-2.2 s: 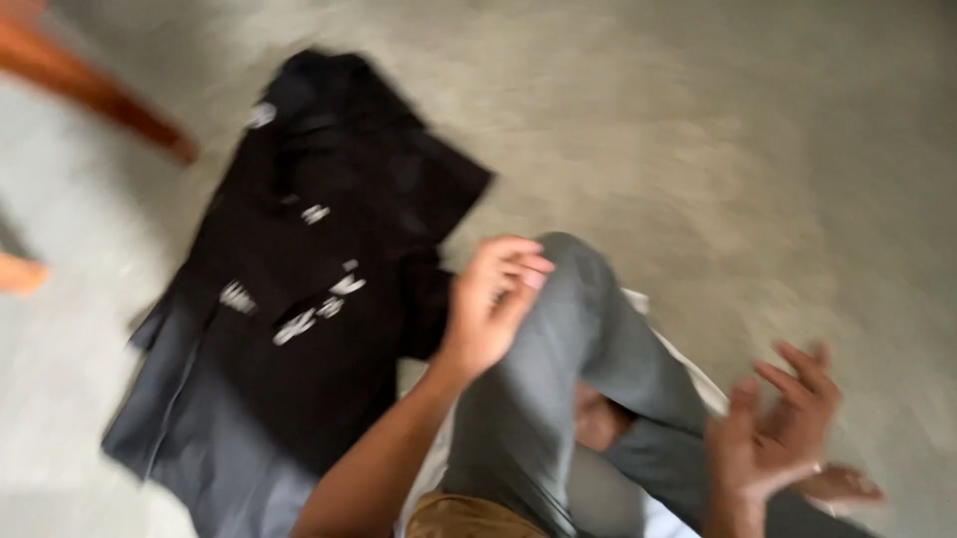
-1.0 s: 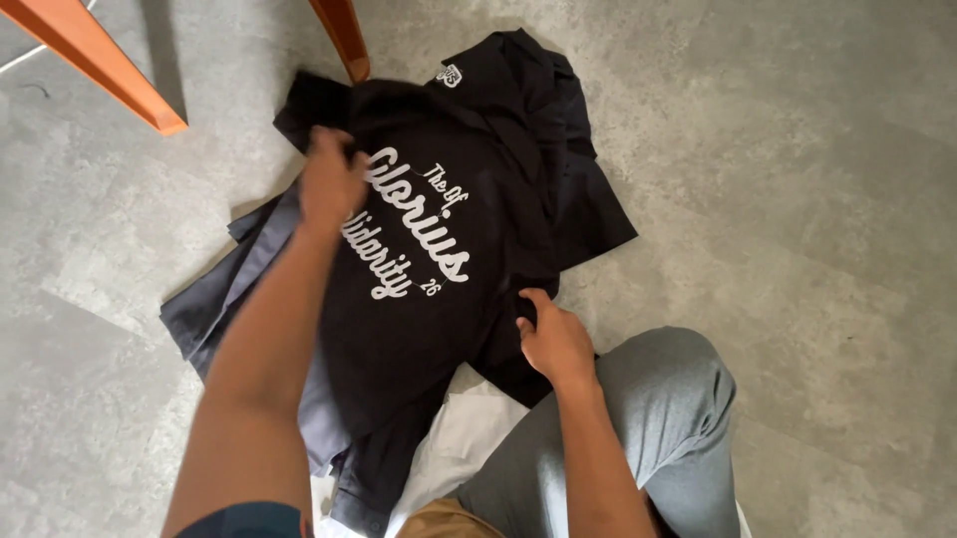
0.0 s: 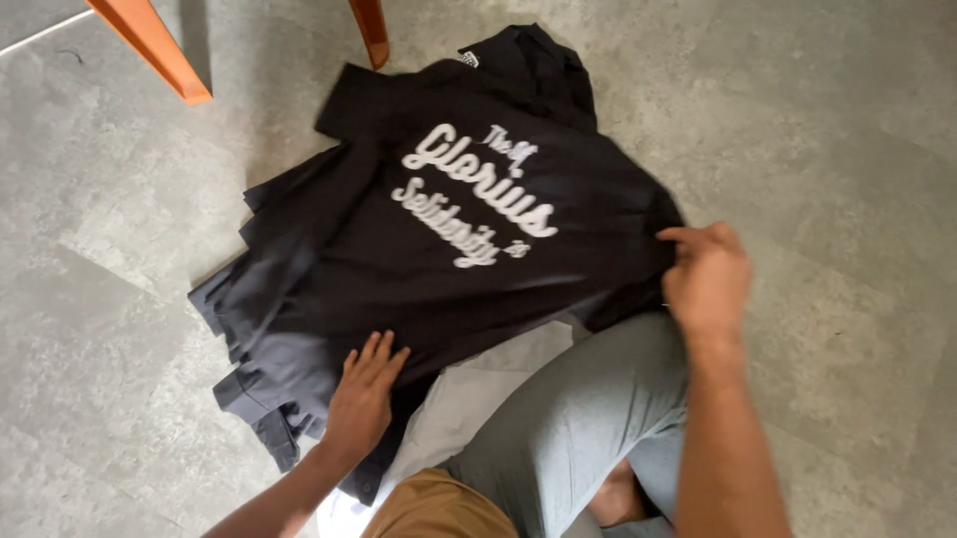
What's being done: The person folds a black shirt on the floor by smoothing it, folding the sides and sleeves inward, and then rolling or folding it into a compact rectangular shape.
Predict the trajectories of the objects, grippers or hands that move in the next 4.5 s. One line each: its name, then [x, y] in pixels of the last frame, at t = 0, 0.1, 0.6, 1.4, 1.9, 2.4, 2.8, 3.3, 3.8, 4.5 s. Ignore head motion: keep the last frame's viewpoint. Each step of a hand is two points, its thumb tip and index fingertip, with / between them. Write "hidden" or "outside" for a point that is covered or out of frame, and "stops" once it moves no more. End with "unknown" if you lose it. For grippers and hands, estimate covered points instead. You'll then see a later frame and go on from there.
black shirt with white lettering: [426, 239] [442, 222] [528, 127] [475, 191] [392, 272] [402, 254] [392, 242] [408, 212] [409, 223] [422, 246]
left hand: [375, 379]/[405, 350] [385, 370]/[414, 336] [425, 190]/[454, 174] [389, 314]/[419, 289] [422, 361]/[413, 345] [412, 343]/[396, 317] [426, 291]/[408, 246] [366, 209]/[327, 170] [407, 308]/[385, 250] [410, 368]/[415, 337]
right hand: [691, 260]/[663, 232] [710, 250]/[685, 220] [724, 259]/[713, 232] [690, 244]/[692, 238] [518, 290]/[506, 245] [489, 331]/[461, 259] [494, 342]/[455, 257] [496, 345]/[459, 257] [496, 346]/[458, 259] [514, 324]/[498, 271]

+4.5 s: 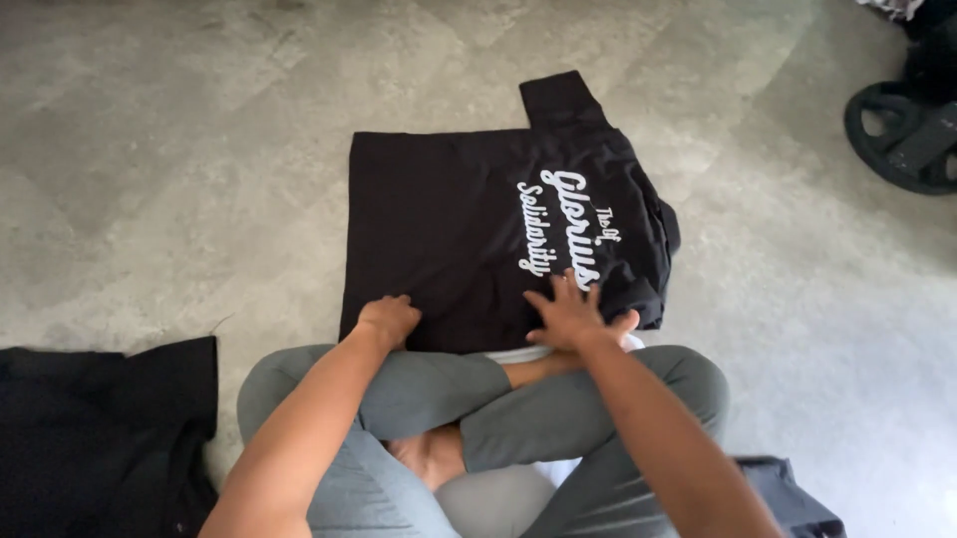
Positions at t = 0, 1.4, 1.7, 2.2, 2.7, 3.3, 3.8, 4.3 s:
black shirt with white lettering: [508, 239] [509, 204] [510, 204] [512, 205] [503, 218] [497, 223] stops
left hand: [396, 344]/[410, 321] [354, 265]/[355, 257] [351, 272]/[349, 252] [351, 250]/[351, 247] [342, 269]/[340, 267] [347, 300]/[325, 270] [353, 290]/[332, 277] [348, 282]/[343, 276]
right hand: [525, 337]/[525, 293] [658, 242]/[645, 233] [663, 248]/[652, 224] [663, 235]/[651, 226] [656, 236]/[666, 214] [621, 274]/[613, 258] [625, 276]/[627, 250] [618, 257]/[610, 246]

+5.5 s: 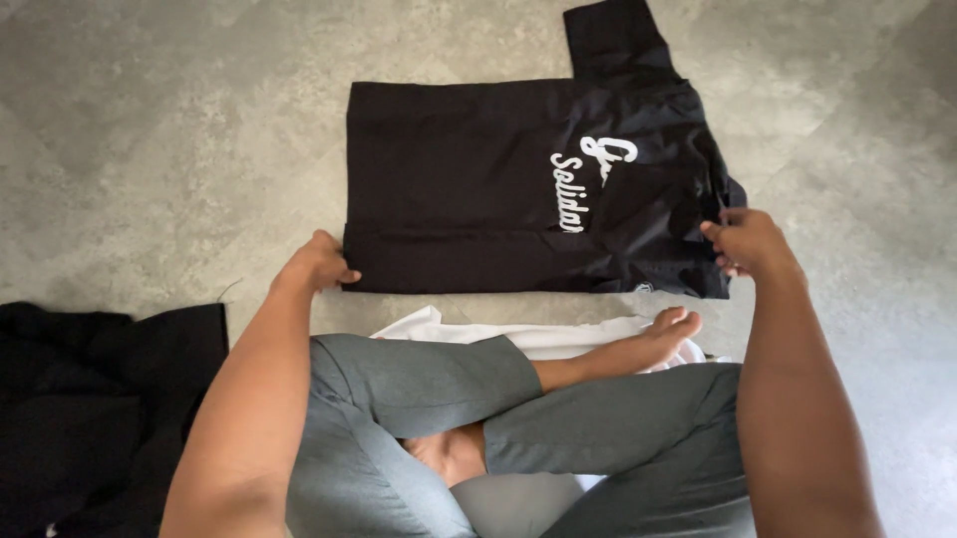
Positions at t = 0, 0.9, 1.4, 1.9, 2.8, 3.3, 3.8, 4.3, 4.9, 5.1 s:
black shirt with white lettering: [535, 188] [541, 186] [538, 189] [538, 192] [539, 191] [534, 192] [521, 178] [535, 177] [543, 177] [544, 171]
left hand: [359, 277]/[338, 268] [361, 272]/[355, 254] [356, 266]/[336, 252] [380, 253]/[372, 233] [397, 244]/[380, 229] [414, 269]/[408, 240] [530, 278]/[537, 251] [595, 207]/[571, 190] [587, 178]/[587, 182] [559, 171]/[570, 182]
right hand: [705, 226]/[716, 216] [714, 291]/[714, 288] [729, 269]/[734, 266] [696, 222]/[708, 217] [683, 210]/[690, 192] [680, 206]/[682, 193] [657, 202]/[669, 192] [667, 196]/[663, 193] [726, 163]/[669, 198] [746, 159]/[692, 194]

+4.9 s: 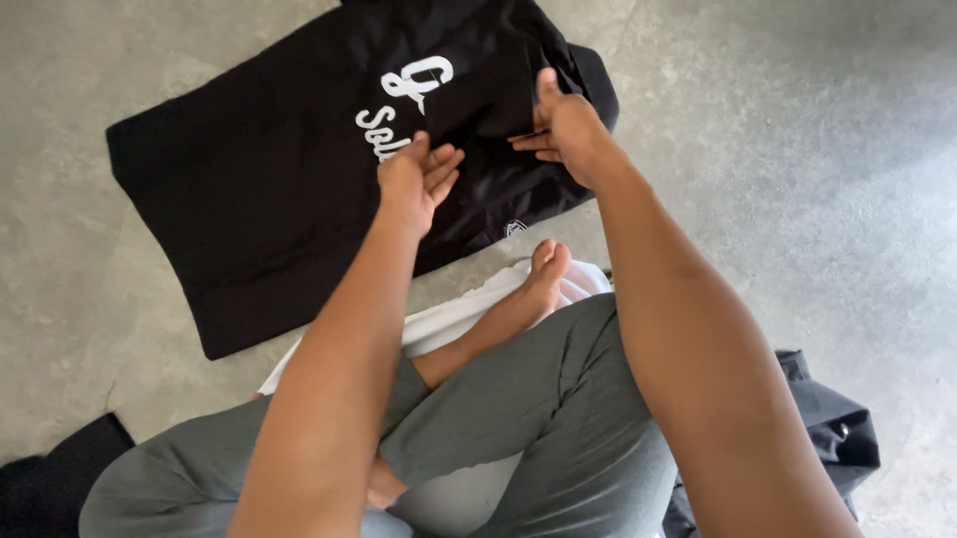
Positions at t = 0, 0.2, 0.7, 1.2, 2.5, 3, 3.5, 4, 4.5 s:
black shirt with white lettering: [362, 164] [361, 157] [366, 162] [366, 164] [372, 189] [391, 214] [411, 226] [398, 218] [397, 232]
left hand: [425, 137]/[432, 137] [388, 143]/[417, 143] [458, 207]/[443, 206] [444, 195]/[446, 181] [397, 283]/[361, 225] [280, 388]/[229, 297] [202, 349]/[199, 327] [256, 316]/[203, 262] [255, 315]/[205, 270]
right hand: [547, 65]/[509, 130] [570, 48]/[531, 116] [581, 49]/[545, 118] [541, 145]/[537, 102] [501, 191]/[499, 171] [515, 227]/[516, 205] [542, 231]/[544, 226] [544, 160]/[589, 105] [551, 168]/[602, 114]

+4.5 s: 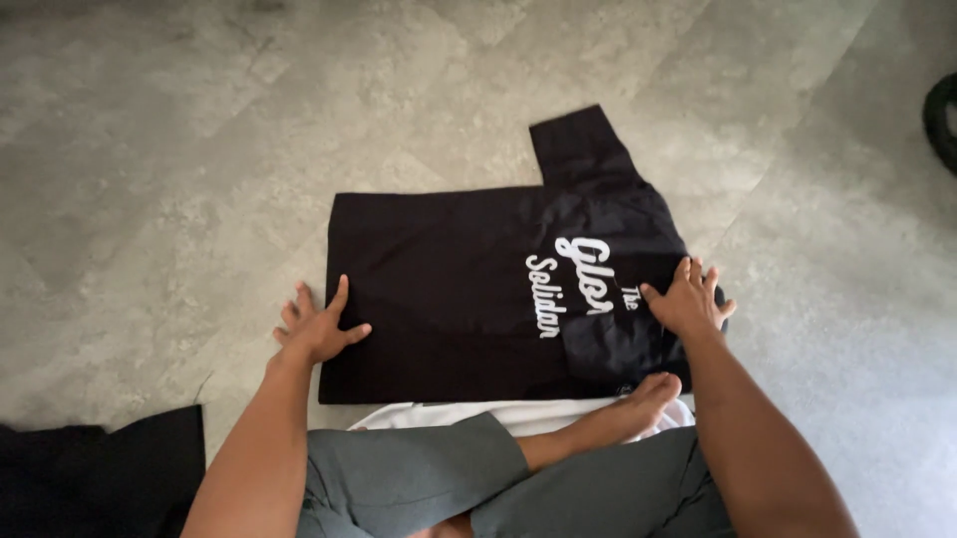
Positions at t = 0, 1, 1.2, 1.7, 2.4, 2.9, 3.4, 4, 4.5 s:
black shirt with white lettering: [511, 296] [528, 298] [532, 303] [530, 293] [534, 341] [534, 339] [532, 335] [532, 341] [531, 344]
left hand: [371, 326]/[344, 279] [360, 203]/[334, 197] [362, 193]/[347, 192] [340, 199]/[338, 198] [356, 335]/[355, 323] [351, 326]/[351, 321] [352, 314]/[324, 300] [348, 326]/[334, 300] [349, 328]/[333, 295]
right hand: [643, 285]/[685, 259] [663, 193]/[671, 175] [653, 176]/[668, 165] [684, 176]/[700, 177] [689, 312]/[692, 315] [680, 315]/[678, 320] [671, 309]/[674, 311] [673, 340]/[681, 342] [648, 303]/[677, 268]

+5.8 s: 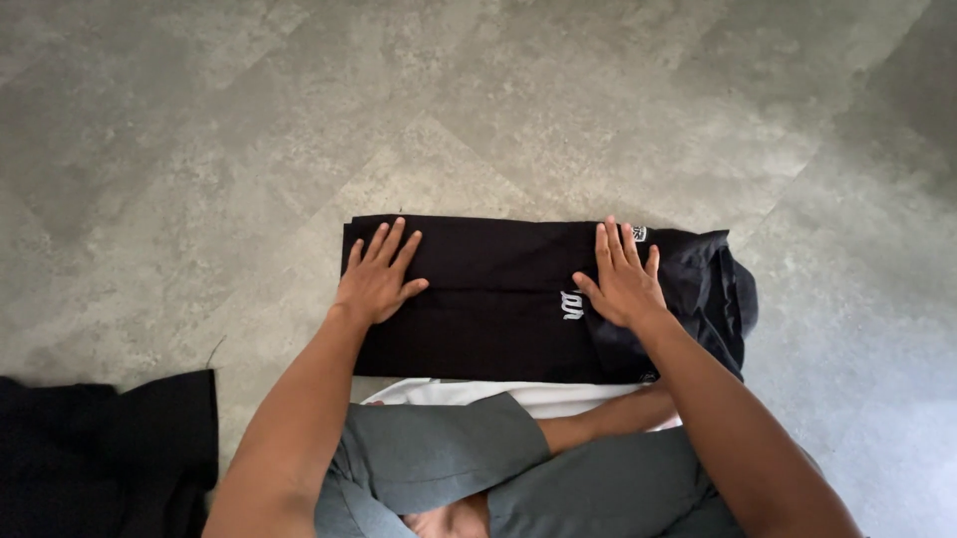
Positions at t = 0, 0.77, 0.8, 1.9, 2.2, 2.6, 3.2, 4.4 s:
black shirt with white lettering: [546, 300] [548, 305] [549, 305] [548, 298] [549, 305] [550, 298] [532, 288] [527, 287]
right hand: [574, 275]/[599, 230] [576, 278]/[591, 234] [577, 278]/[591, 235] [603, 317]/[618, 282] [626, 312]/[614, 287] [622, 320]/[602, 299] [575, 303]/[579, 298] [686, 255]/[704, 219]

